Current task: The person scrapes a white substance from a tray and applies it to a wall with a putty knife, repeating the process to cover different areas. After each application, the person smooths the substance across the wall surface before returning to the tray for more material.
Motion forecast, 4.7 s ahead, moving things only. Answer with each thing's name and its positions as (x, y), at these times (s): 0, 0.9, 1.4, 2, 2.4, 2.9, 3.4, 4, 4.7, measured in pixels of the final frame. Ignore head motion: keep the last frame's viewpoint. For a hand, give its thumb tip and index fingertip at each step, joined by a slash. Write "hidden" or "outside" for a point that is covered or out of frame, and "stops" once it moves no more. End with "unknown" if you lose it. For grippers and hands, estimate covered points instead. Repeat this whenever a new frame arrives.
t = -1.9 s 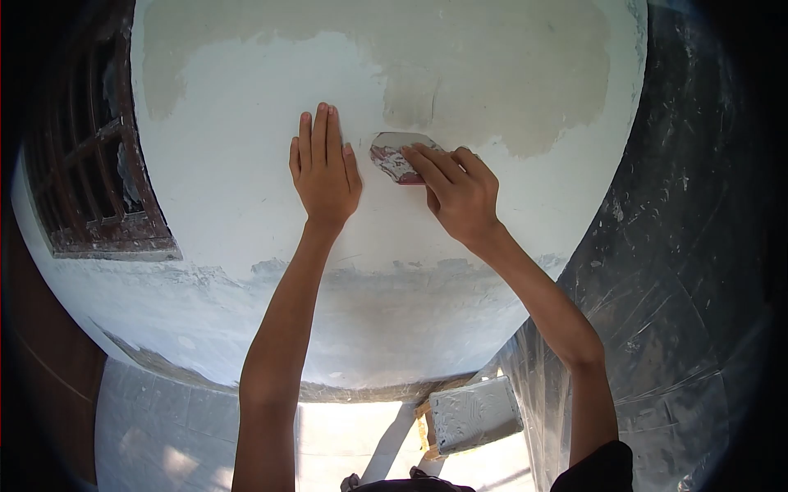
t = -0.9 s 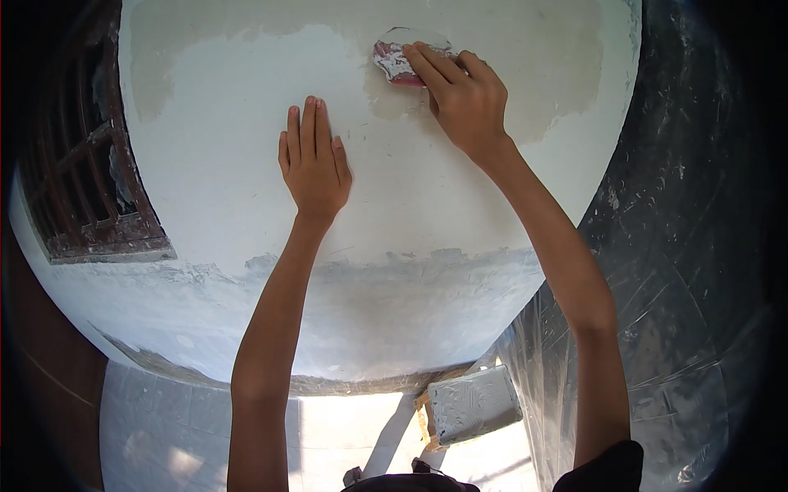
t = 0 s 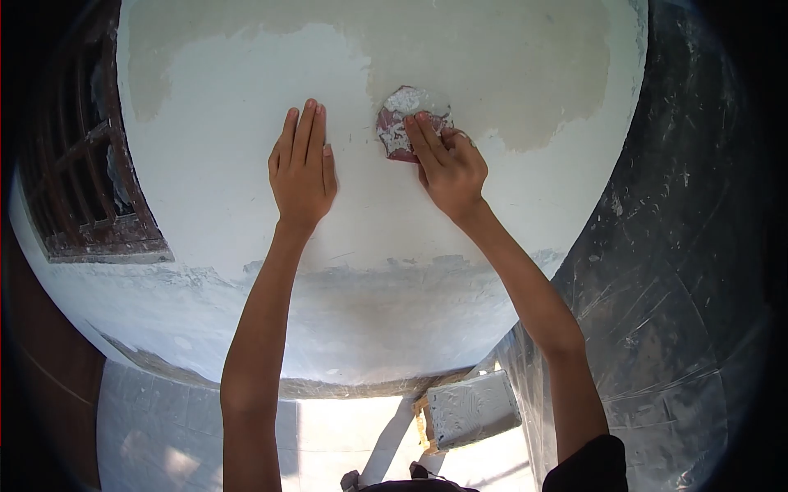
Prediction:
red plaster-covered putty scraper: (412, 122) (387, 165) (407, 124) (416, 99) (519, 102) (515, 55) (429, 109) (436, 101) (469, 99)
right hand: (434, 138)/(412, 122) (408, 179)/(393, 159) (401, 134)/(425, 126) (412, 102)/(432, 112) (519, 90)/(519, 101) (516, 48)/(521, 63) (426, 112)/(448, 119) (431, 103)/(448, 109) (468, 97)/(472, 106)

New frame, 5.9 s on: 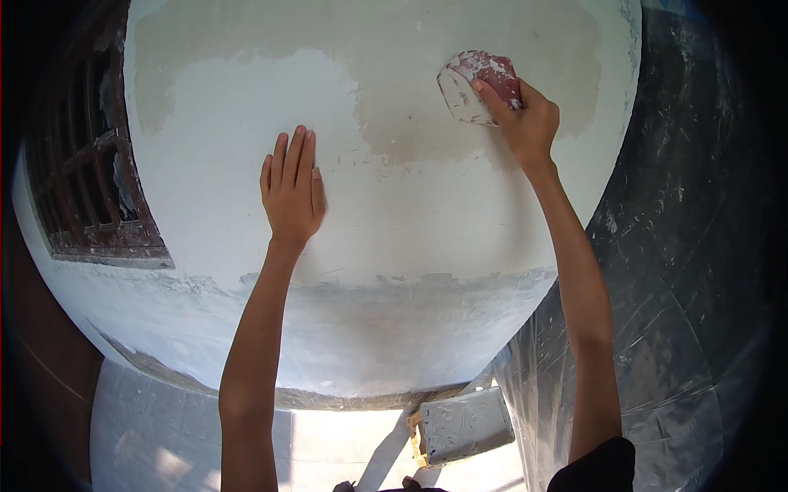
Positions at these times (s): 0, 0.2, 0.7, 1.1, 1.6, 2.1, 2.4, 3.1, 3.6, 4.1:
red plaster-covered putty scraper: (478, 87) (524, 71) (413, 82) (417, 83) (524, 118) (459, 122) (417, 125) (507, 127) (518, 301) (489, 395)
right hand: (474, 86)/(498, 97) (509, 72)/(520, 76) (408, 88)/(441, 76) (412, 82)/(433, 77) (516, 110)/(518, 118) (462, 119)/(475, 143) (425, 122)/(434, 135) (504, 126)/(521, 155) (529, 296)/(523, 302) (491, 394)/(496, 391)

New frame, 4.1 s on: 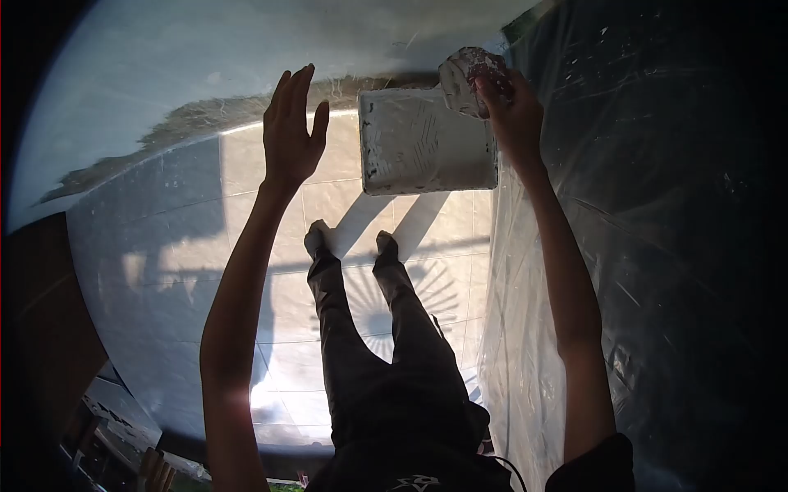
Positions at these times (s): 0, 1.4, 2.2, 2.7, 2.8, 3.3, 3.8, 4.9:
red plaster-covered putty scraper: (475, 82) (431, 94) (428, 154) (415, 173) (415, 172) (425, 168) (432, 154) hidden
left hand: (325, 102)/(312, 66) (393, 198)/(360, 149) (392, 195)/(361, 149) stops
right hand: (478, 79)/(490, 80) (435, 103)/(432, 97) (428, 156)/(425, 150) (417, 173)/(416, 161) (417, 172)/(415, 159) (418, 158)/(417, 149) (428, 140)/(427, 140) unknown

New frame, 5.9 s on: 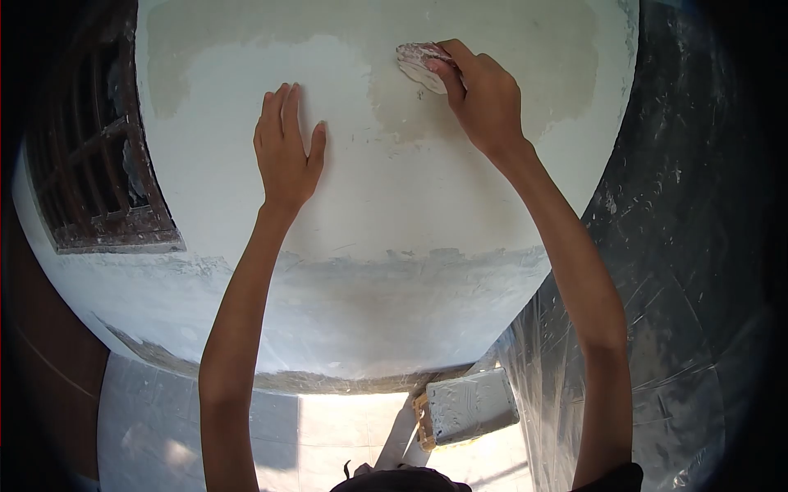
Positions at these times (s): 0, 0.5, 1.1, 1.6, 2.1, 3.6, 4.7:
red plaster-covered putty scraper: (427, 66) (412, 115) (415, 91) (422, 88) (410, 196) (409, 141) (414, 131)
right hand: (435, 64)/(438, 57) (424, 130)/(408, 111) (429, 113)/(410, 89) (435, 110)/(414, 88) (420, 201)/(403, 186) (431, 155)/(403, 130) (418, 124)/(441, 124)

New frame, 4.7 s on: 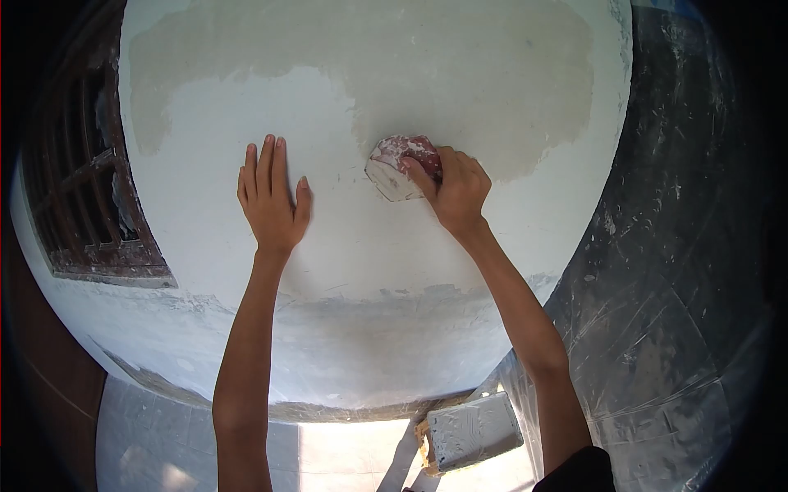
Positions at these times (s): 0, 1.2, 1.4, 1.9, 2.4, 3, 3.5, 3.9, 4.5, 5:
red plaster-covered putty scraper: (403, 167) (382, 177) (397, 144) (420, 111) (518, 106) (498, 124) (406, 134) (509, 125) (524, 222) (531, 315)
right hand: (407, 160)/(431, 158) (391, 163)/(418, 168) (404, 133)/(431, 142) (438, 99)/(447, 122) (530, 98)/(525, 120) (507, 115)/(510, 140) (415, 123)/(436, 143) (522, 117)/(528, 143) (547, 209)/(546, 223) (555, 299)/(548, 313)

